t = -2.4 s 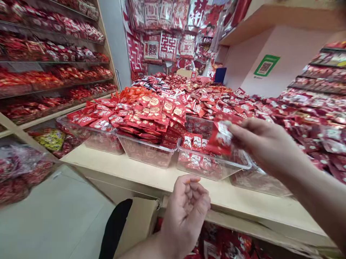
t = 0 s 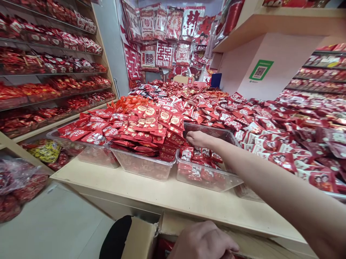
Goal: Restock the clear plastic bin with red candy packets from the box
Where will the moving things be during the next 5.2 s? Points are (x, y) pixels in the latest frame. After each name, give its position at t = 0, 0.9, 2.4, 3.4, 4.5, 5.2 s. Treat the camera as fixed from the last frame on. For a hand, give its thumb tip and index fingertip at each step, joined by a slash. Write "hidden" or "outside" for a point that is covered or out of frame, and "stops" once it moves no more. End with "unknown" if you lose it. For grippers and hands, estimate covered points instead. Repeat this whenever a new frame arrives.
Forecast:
left hand: (229, 254)/(236, 258) (233, 257)/outside outside outside outside outside
right hand: (187, 138)/(187, 140) (186, 150)/(189, 142) (195, 155)/(192, 144) (199, 152)/(200, 147) (201, 144)/(201, 145) (219, 160)/(218, 155)

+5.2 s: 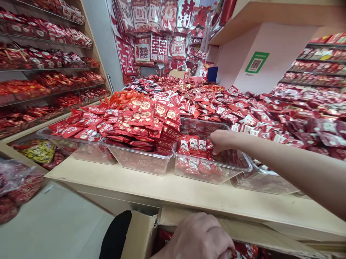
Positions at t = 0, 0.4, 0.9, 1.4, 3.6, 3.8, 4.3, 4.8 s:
left hand: (231, 247)/(230, 249) (231, 248)/(229, 249) (231, 247)/(229, 250) (231, 247)/(230, 250) (195, 147)/(193, 142) (195, 148)/(192, 143) (195, 147)/(192, 141) (197, 145)/(194, 140)
right hand: (215, 153)/(214, 148) (200, 152)/(200, 147) (183, 144)/(182, 141) (181, 141)/(181, 141) (197, 153)/(191, 137) (197, 146)/(193, 140) (197, 149)/(193, 138) (201, 140)/(199, 139)

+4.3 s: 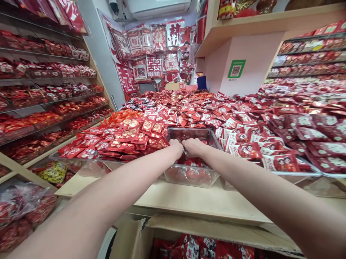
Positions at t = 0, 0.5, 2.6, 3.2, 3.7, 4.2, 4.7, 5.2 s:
red candy packet with white end: hidden hidden hidden (212, 227) (206, 221) (202, 224) (191, 216) (193, 222)
left hand: (184, 155)/(182, 149) (186, 153)/(184, 148) (194, 254)/(213, 255) (217, 225)/(225, 223) (192, 207)/(216, 258) (198, 219)/(206, 216) (189, 209)/(195, 209) (195, 218)/(198, 224)
right hand: (187, 157)/(183, 147) (189, 148)/(188, 147) outside (219, 217)/(219, 221) (217, 209)/(217, 218) (206, 235)/(208, 226) (204, 220)/(208, 232) (207, 236)/(211, 248)

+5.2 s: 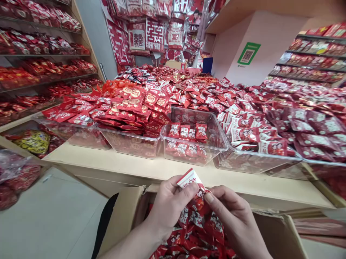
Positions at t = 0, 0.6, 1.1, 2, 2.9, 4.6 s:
red candy packet with white end: (194, 187) (199, 195) (202, 200) (185, 217) hidden hidden
small red candy packet: hidden hidden hidden hidden (202, 198) (192, 124)
left hand: (197, 183)/(198, 188) (193, 182)/(199, 195) (210, 203)/(203, 180) (189, 215)/(186, 204) (210, 208)/(213, 199) (170, 177)/(172, 173)
right hand: (206, 197)/(207, 206) (208, 197)/(207, 205) (217, 204)/(214, 208) (220, 229)/(214, 218) (217, 257)/(212, 234) (189, 123)/(195, 123)

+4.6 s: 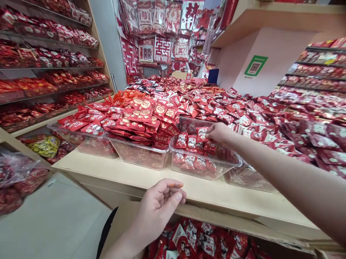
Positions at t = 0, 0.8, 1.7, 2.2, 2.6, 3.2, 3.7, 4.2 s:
red candy packet with white end: hidden hidden outside outside (213, 252) (223, 220) (223, 167) (205, 129)
small red candy packet: (203, 134) (202, 141) (215, 143) stops
left hand: (182, 193)/(183, 188) (185, 207)/(192, 210) (189, 206)/(192, 201) (194, 210)/(197, 205) (207, 236)/(211, 218) (229, 216)/(223, 186) (215, 188)/(211, 158) (195, 190)/(198, 179)
right hand: (199, 133)/(205, 133) (201, 148)/(201, 138) outside outside outside/(218, 257) (243, 241)/(242, 240) (244, 170)/(235, 171) (213, 126)/(212, 126)

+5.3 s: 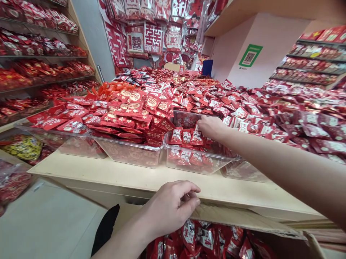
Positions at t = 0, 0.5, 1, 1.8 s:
red candy packet with white end: (199, 127) (206, 127) stops
left hand: (197, 200)/(202, 194) (196, 191)/(199, 187) (208, 207)/(212, 203) outside/(220, 236)
right hand: (204, 127)/(203, 127) (210, 145)/(209, 148) outside (235, 247)/outside

